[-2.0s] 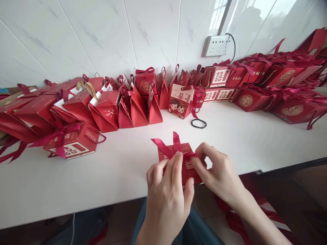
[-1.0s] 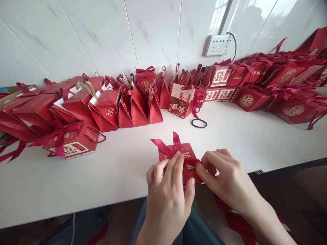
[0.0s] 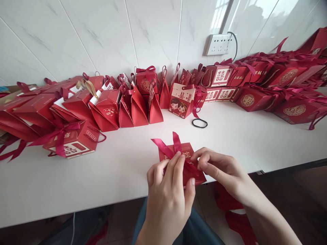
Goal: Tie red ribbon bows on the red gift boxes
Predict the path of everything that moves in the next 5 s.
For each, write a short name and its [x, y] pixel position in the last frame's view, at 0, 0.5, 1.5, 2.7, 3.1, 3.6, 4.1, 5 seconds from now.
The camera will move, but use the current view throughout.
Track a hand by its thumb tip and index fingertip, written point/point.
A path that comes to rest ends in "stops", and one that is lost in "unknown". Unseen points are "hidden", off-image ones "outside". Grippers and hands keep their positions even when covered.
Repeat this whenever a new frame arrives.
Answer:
left hand: [188, 175]/[185, 156] [188, 175]/[183, 154] [189, 175]/[184, 155] [188, 175]/[191, 159] [189, 175]/[187, 158] [188, 175]/[190, 160] [188, 175]/[187, 164] [191, 164]/[187, 161]
right hand: [200, 159]/[203, 173] [195, 160]/[195, 170] [193, 156]/[195, 167] [188, 148]/[194, 156] [193, 149]/[194, 158] [194, 145]/[191, 153] [190, 150]/[195, 159] [189, 154]/[191, 161]

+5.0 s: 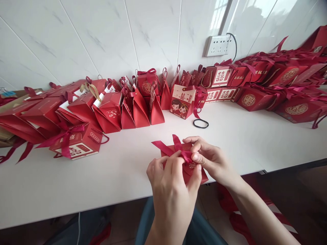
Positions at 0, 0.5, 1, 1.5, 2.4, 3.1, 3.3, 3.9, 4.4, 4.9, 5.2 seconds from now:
red satin ribbon: [182, 154] [183, 153] [183, 154] [184, 155] [181, 156] [182, 157] [183, 157] [180, 158] [177, 159] [181, 158] [181, 157]
left hand: [193, 163]/[189, 161] [183, 162]/[186, 162] [181, 162]/[185, 162] [183, 163]/[186, 165] [170, 162]/[155, 183] [166, 158]/[156, 176] [169, 160]/[157, 179] [169, 166]/[159, 181] [165, 168]/[173, 162] [167, 168]/[181, 157] [168, 167]/[181, 157]
right hand: [190, 154]/[193, 161] [193, 150]/[185, 157] [187, 157]/[186, 160] [191, 161]/[190, 162] [203, 145]/[213, 169] [200, 157]/[208, 170] [199, 149]/[210, 168] [186, 137]/[190, 142] [161, 144]/[164, 150] [163, 139]/[166, 145] [180, 134]/[190, 141]

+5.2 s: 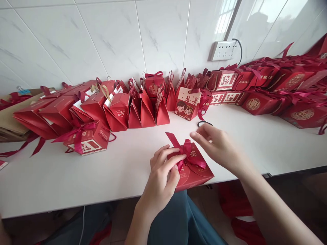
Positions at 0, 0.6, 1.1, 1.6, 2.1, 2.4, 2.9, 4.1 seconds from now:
red gift box with gold lettering: [190, 167] [188, 166] [187, 165] [186, 166] [187, 166] [186, 165] [163, 155] [177, 143]
red satin ribbon: [186, 156] [184, 156] [184, 157] [184, 158] [184, 160] [183, 155] [166, 147] [176, 141]
left hand: [174, 165]/[187, 155] [174, 162]/[177, 144] [174, 162]/[164, 179] [170, 161]/[162, 175] [169, 162]/[162, 176] [163, 159]/[160, 173] [144, 161]/[134, 152] [158, 165]/[159, 168]
right hand: [187, 133]/[196, 141] [194, 159]/[209, 171] [198, 157]/[209, 168] [200, 154]/[209, 163] [201, 155]/[211, 164] [201, 149]/[208, 164] [209, 158]/[199, 176] [180, 160]/[192, 128]

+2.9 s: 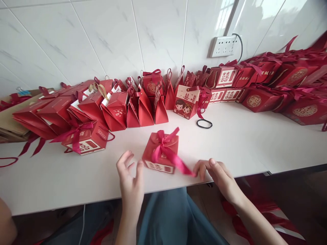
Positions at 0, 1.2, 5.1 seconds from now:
red gift box with gold lettering: [161, 154] [174, 142] [127, 132]
red satin ribbon: [163, 146] [174, 140] [124, 125]
red gift box with cord handle: [86, 138] [86, 138] [118, 174]
red satin ribbon: [77, 131] [77, 131] [111, 168]
left hand: [141, 160]/[132, 151] [156, 164]/[157, 167] [126, 183]/[74, 185]
right hand: [207, 156]/[197, 175] [178, 159]/[190, 127] [187, 170]/[184, 161]

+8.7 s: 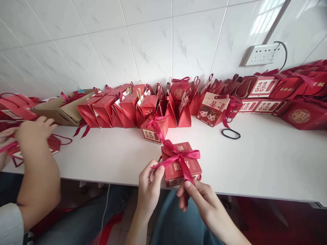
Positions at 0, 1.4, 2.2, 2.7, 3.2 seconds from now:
red gift box with cord handle: [181, 164] [184, 172] [188, 165] stops
red satin ribbon: [178, 157] [185, 164] [190, 157] [189, 154] [189, 154]
left hand: [162, 164]/[157, 179] [152, 164]/[143, 161] [184, 195]/[181, 199] [181, 202]/[184, 203] [182, 200]/[183, 205]

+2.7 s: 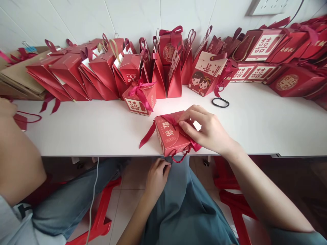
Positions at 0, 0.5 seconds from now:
right hand: [183, 122]/[181, 126] [184, 182]/[182, 179]

